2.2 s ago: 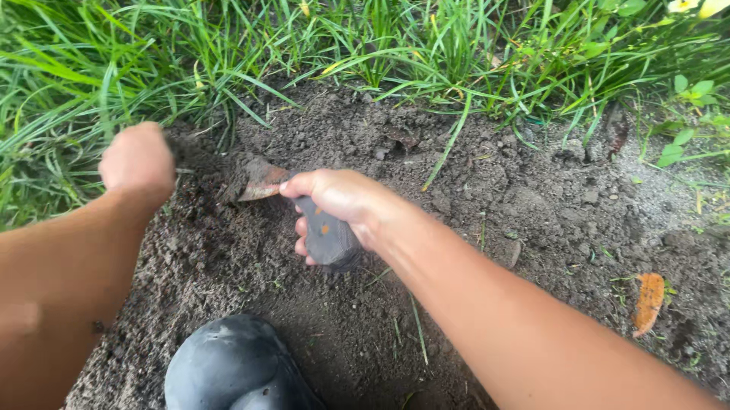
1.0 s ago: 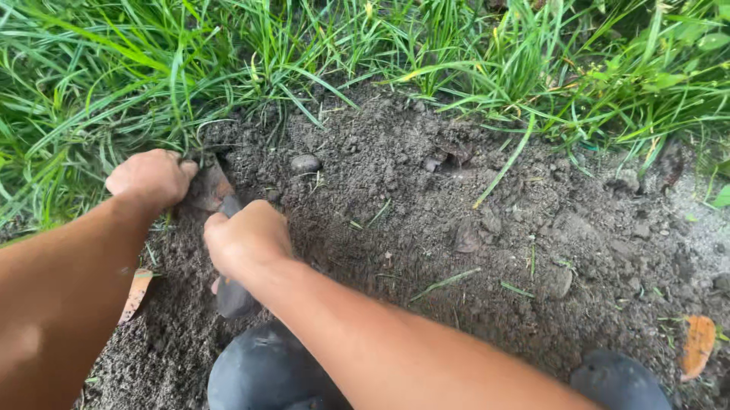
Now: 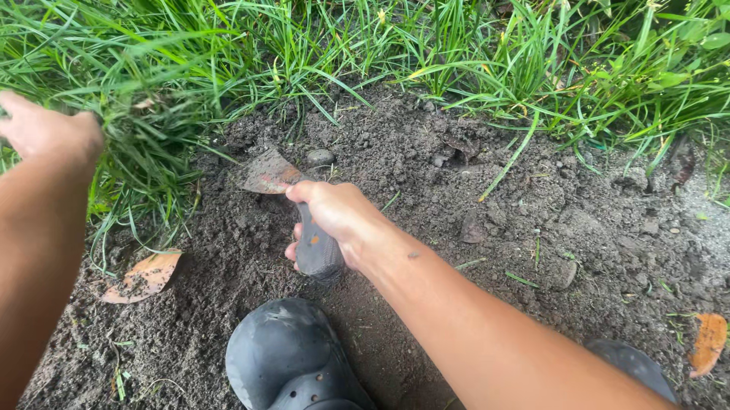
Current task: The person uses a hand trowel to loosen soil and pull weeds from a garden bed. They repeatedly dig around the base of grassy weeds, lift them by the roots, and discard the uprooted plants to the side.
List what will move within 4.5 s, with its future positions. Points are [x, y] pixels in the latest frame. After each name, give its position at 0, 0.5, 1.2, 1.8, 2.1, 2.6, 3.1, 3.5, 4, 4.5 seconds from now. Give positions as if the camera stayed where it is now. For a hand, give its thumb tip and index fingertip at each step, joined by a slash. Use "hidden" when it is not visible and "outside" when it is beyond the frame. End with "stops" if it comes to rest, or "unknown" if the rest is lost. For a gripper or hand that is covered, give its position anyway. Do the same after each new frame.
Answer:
hand trowel with gray handle: [299, 207] [341, 186] [366, 186] [360, 184] [336, 173] [341, 174] [318, 176] [320, 184] [293, 147] [345, 183]
grassy weed clump with muddy roots: hidden hidden hidden hidden [256, 105] [256, 105] [263, 100] [257, 103] [236, 97] [268, 109]
left hand: [82, 119]/outside [269, 136]/[276, 122] [263, 133]/[263, 133] [243, 135]/[215, 113] [234, 135]/[211, 129] [279, 134]/[273, 103] [277, 111]/[265, 102] [259, 108]/[246, 101] [245, 101]/[230, 96] [255, 101]/[251, 103]
right hand: [292, 191]/[290, 200] [339, 166]/[336, 178] [363, 163]/[359, 179] [353, 162]/[354, 181] [327, 150]/[329, 170] [334, 149]/[337, 165] [309, 149]/[317, 176] [316, 161]/[316, 180] [286, 153]/[306, 161] [334, 166]/[339, 187]

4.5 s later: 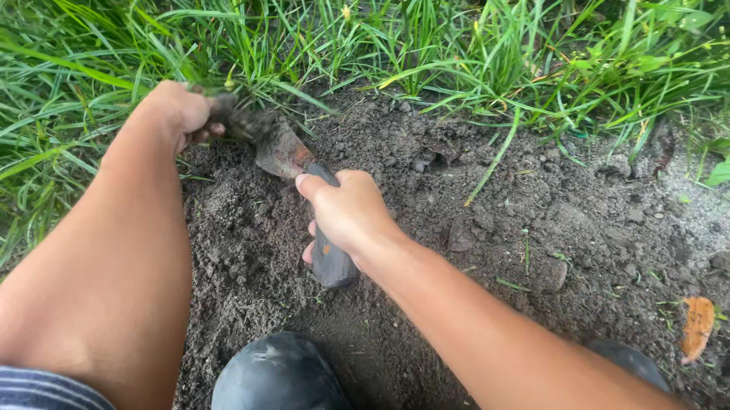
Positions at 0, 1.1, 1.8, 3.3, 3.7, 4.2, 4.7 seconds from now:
hand trowel with gray handle: [313, 194] [292, 204] [326, 184] [269, 184] [290, 185] [277, 174] [249, 197]
thick grass clump with dark roots: hidden hidden [276, 105] [186, 136] [186, 142] [183, 130] [184, 141]
left hand: [213, 104]/[210, 106] [234, 134]/[231, 128] [289, 120]/[283, 106] [188, 135]/[175, 141] [197, 137]/[188, 134] [179, 127]/[177, 119] [192, 134]/[178, 140]
right hand: [299, 177]/[308, 197] [283, 182]/[288, 203] [318, 158]/[323, 180] [250, 167]/[275, 183] [278, 164]/[292, 182] [270, 158]/[276, 171] [232, 171]/[260, 180]

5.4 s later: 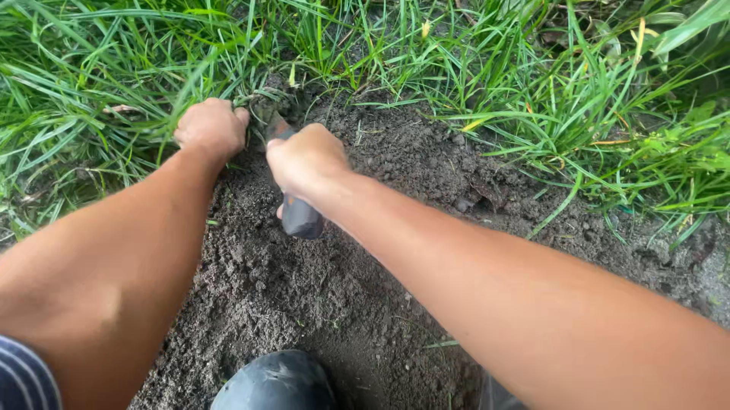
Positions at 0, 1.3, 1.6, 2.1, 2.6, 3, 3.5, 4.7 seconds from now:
hand trowel with gray handle: [289, 171] [343, 167] [343, 172] [323, 169] [293, 154] [299, 144] [316, 151] [301, 175]
thick grass clump with dark roots: [237, 112] [253, 113] [259, 109] [87, 120] [92, 128] hidden hidden hidden
small grass tuft with roots: hidden hidden hidden hidden [209, 83] [224, 89] [219, 93] [177, 121]
left hand: [243, 113]/[226, 115] [251, 127]/[242, 131] [251, 123]/[240, 124] [42, 146]/[28, 155] [219, 109]/[223, 91] [230, 76]/[214, 81] [223, 95]/[214, 92] [179, 122]/[165, 120]
right hand: [280, 145]/[294, 166] [343, 140]/[347, 161] [341, 146]/[346, 164] [315, 141]/[316, 155] [288, 130]/[291, 145] [293, 112]/[297, 132] [309, 129]/[317, 148] [295, 150]/[304, 167]

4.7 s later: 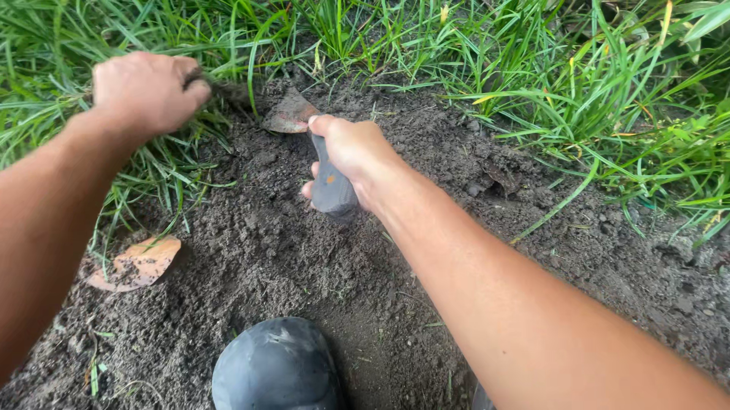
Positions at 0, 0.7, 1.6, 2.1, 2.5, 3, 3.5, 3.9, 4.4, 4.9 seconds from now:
hand trowel with gray handle: [317, 148] [314, 145] [280, 99] [306, 134] [317, 143] [302, 146] [328, 141] [273, 183] [319, 161] [370, 125]
small grass tuft with roots: hidden [230, 85] [209, 65] [161, 76] hidden hidden hidden hidden hidden hidden
dark brown dead leaf: hidden hidden hidden hidden hidden hidden [167, 81] [155, 63] [138, 66] [138, 66]
left hand: [202, 90]/[188, 87] [230, 98]/[236, 86] [231, 77]/[217, 72] [156, 70]/[139, 81] [199, 107]/[185, 60] [75, 88]/[68, 80] [230, 135]/[213, 98] [216, 105]/[197, 106] [241, 106]/[230, 83] [290, 67]/[308, 33]
right hand: [314, 122]/[321, 142] [309, 115]/[317, 141] [265, 89]/[288, 108] [300, 111]/[310, 136] [307, 114]/[314, 138] [293, 116]/[298, 142] [314, 117]/[320, 140] [263, 144]/[276, 171] [320, 136]/[321, 157] [368, 99]/[367, 124]

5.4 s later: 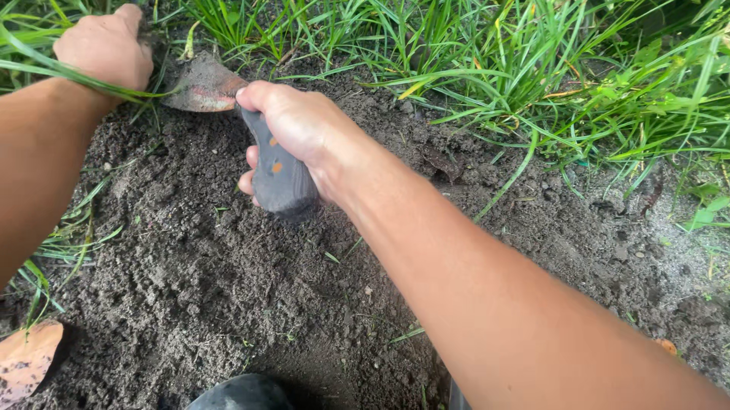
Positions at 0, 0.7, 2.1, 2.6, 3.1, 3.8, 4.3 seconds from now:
hand trowel with gray handle: [253, 128] [218, 130] [222, 160] [223, 164] [196, 157] [198, 137] [205, 130]
grassy weed clump with muddy roots: [135, 48] [138, 57] [101, 134] [64, 108] outside hidden hidden
left hand: [140, 47]/[126, 29] [148, 55]/[134, 42] [107, 125]/[81, 125] [55, 106]/[35, 110] outside [98, 44]/[65, 23] [122, 43]/[84, 14]
right hand: [245, 98]/[253, 120] [202, 110]/[231, 129] [204, 141]/[256, 129] [203, 139]/[231, 164] [175, 137]/[221, 137] [177, 107]/[204, 133] [183, 100]/[205, 132]

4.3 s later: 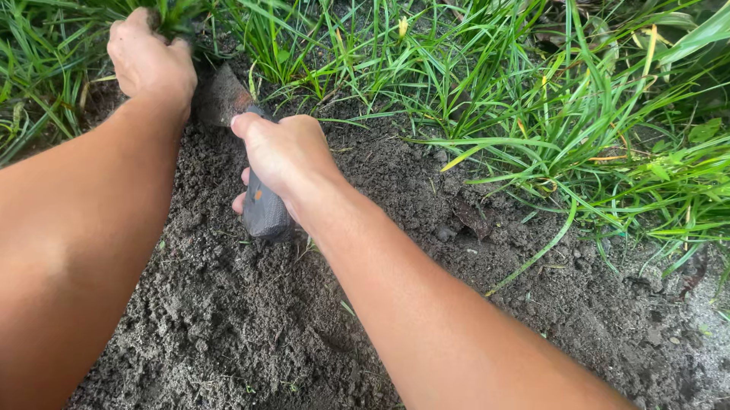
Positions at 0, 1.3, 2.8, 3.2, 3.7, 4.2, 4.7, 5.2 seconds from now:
hand trowel with gray handle: [251, 148] [253, 146] [250, 125] [250, 77] [219, 28] [200, 53] [228, 62] [227, 81]
left hand: [179, 49]/[149, 20] [182, 40]/[126, 24] [160, 73]/[145, 49] [159, 68]/[152, 54] [177, 64]/[164, 65] [170, 64]/[158, 69] stops
right hand: [236, 119]/[250, 149] [233, 119]/[254, 140] [230, 94]/[253, 120] [252, 101]/[267, 80] [211, 51]/[231, 30] [244, 82]/[215, 50] [258, 100]/[233, 60] [273, 119]/[249, 82]

